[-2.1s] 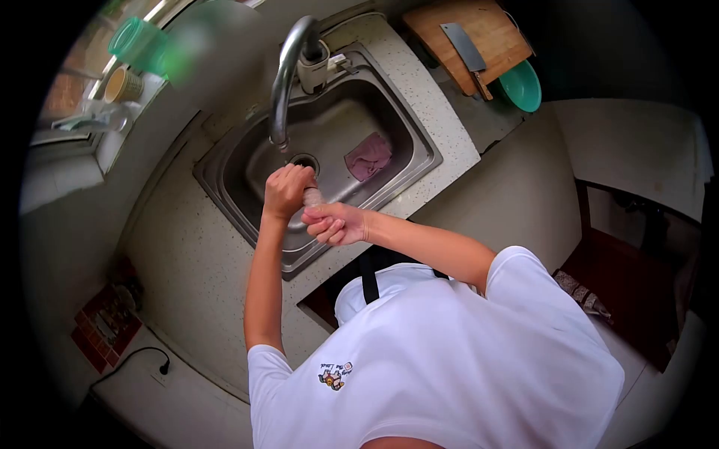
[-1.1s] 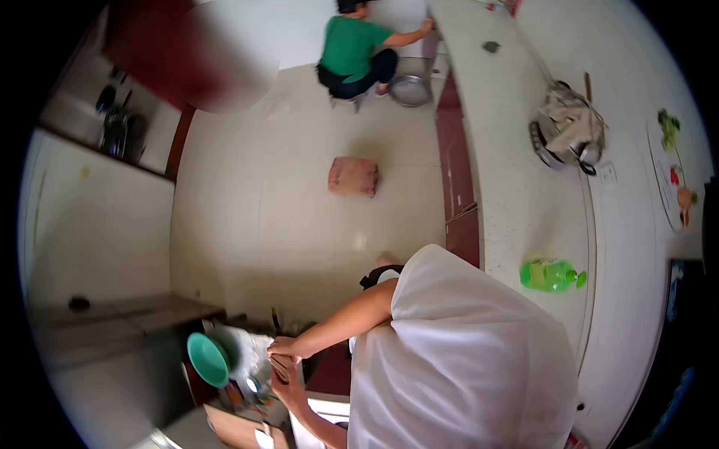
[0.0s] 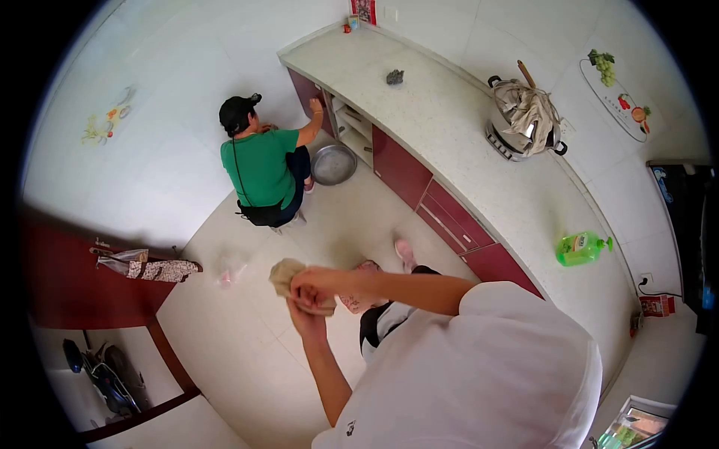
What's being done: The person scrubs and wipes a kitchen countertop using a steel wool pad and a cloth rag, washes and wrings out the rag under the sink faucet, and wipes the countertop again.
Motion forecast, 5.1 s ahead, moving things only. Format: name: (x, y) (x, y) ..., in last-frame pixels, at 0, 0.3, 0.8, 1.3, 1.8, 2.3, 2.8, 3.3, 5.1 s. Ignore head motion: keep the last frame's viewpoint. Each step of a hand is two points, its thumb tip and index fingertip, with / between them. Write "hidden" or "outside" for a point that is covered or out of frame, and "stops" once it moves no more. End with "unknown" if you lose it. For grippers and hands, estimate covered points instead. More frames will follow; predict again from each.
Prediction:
beige cloth rag: (299, 285) (332, 179) (413, 107) (406, 107) (375, 96) (409, 119) (362, 89) (308, 62) (389, 51)
left hand: (288, 292)/(297, 279) (321, 184)/(334, 174) (418, 104)/(418, 111) (377, 126)/(375, 128) (362, 162)/(364, 164) (355, 135)/(358, 138) (338, 116)/(341, 117) (315, 96)/(318, 98) (307, 77)/(313, 86)
right hand: (295, 287)/(296, 297) (335, 188)/(330, 165) (419, 104)/(419, 96) (404, 110)/(413, 97) (365, 102)/(371, 90) (399, 126)/(403, 113) (353, 94)/(360, 83) (303, 64)/(309, 55) (387, 53)/(388, 48)

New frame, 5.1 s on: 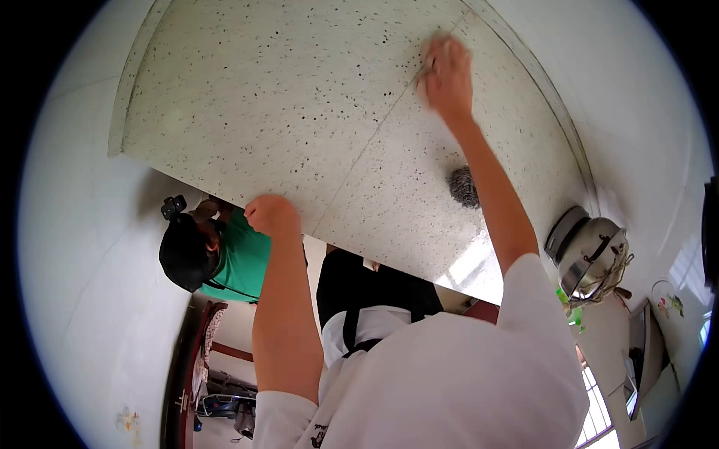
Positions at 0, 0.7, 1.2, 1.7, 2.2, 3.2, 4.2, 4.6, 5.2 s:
beige cloth rag: (443, 61) (426, 71) (513, 85) outside (213, 5) (150, 75) outside (224, 110) (289, 109)
right hand: (433, 66)/(435, 43) (401, 82)/(415, 53) (512, 83)/(523, 72) outside (204, 14)/outside (150, 90)/(138, 80) outside (239, 127)/(213, 126) (296, 139)/(273, 125)

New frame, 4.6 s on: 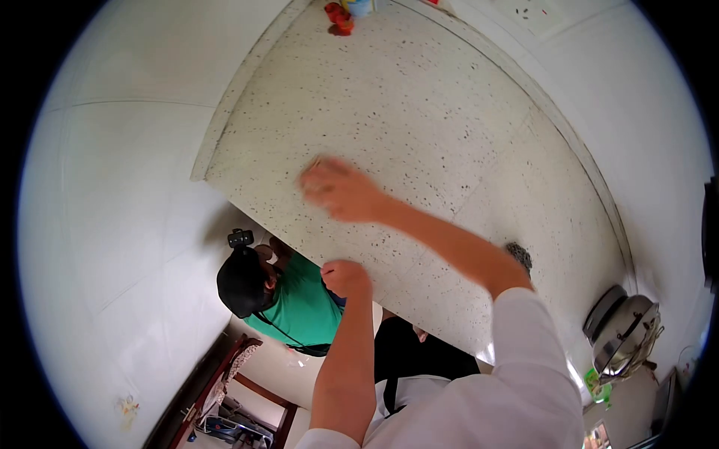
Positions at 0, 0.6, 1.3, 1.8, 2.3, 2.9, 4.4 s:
beige cloth rag: (321, 178) (377, 186) (433, 140) (410, 227) (458, 104) (508, 125) (500, 324)
steel wool pad: (518, 259) (518, 259) (518, 259) (518, 259) (518, 259) (518, 259) (463, 347)
left hand: (321, 269)/(338, 268) (320, 269)/(337, 267) (321, 269)/(336, 267) (321, 268)/(338, 265) (325, 264)/(328, 268) (323, 251)/(321, 254) (476, 366)/(470, 347)
right hand: (333, 197)/(310, 191) (382, 217)/(365, 203) (440, 166)/(432, 149) (420, 249)/(408, 233) (480, 139)/(471, 125) (520, 161)/(529, 144) (525, 374)/(526, 363)

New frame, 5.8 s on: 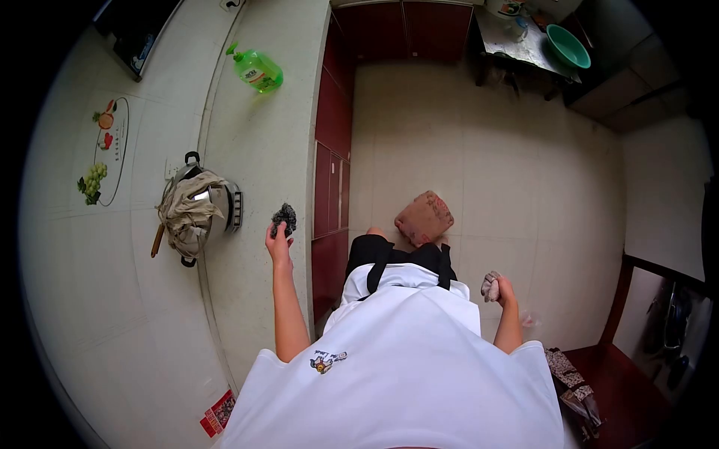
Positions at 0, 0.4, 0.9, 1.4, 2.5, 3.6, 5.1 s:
beige cloth rag: (491, 286) (479, 284) (487, 224) (488, 165) (303, 17) stops
steel wool pad: (284, 219) (308, 139) (338, 80) (337, 60) (296, 59) (277, 60) (398, 20)
small pink-topped stool: (424, 218) (424, 218) (424, 218) (424, 218) (390, 62) hidden hidden
left hand: (281, 222)/(275, 220) (307, 136)/(303, 137) (337, 73)/(336, 73) (339, 52)/(333, 54) (298, 50)/(290, 54) (285, 53)/(274, 58) (397, 26)/(392, 15)
right hand: (496, 275)/(492, 274) (480, 272)/(478, 273) (451, 231)/(449, 232) (484, 154)/(483, 161) (398, 54)/(397, 55) (423, 113)/(421, 117) (402, 17)/(401, 14)

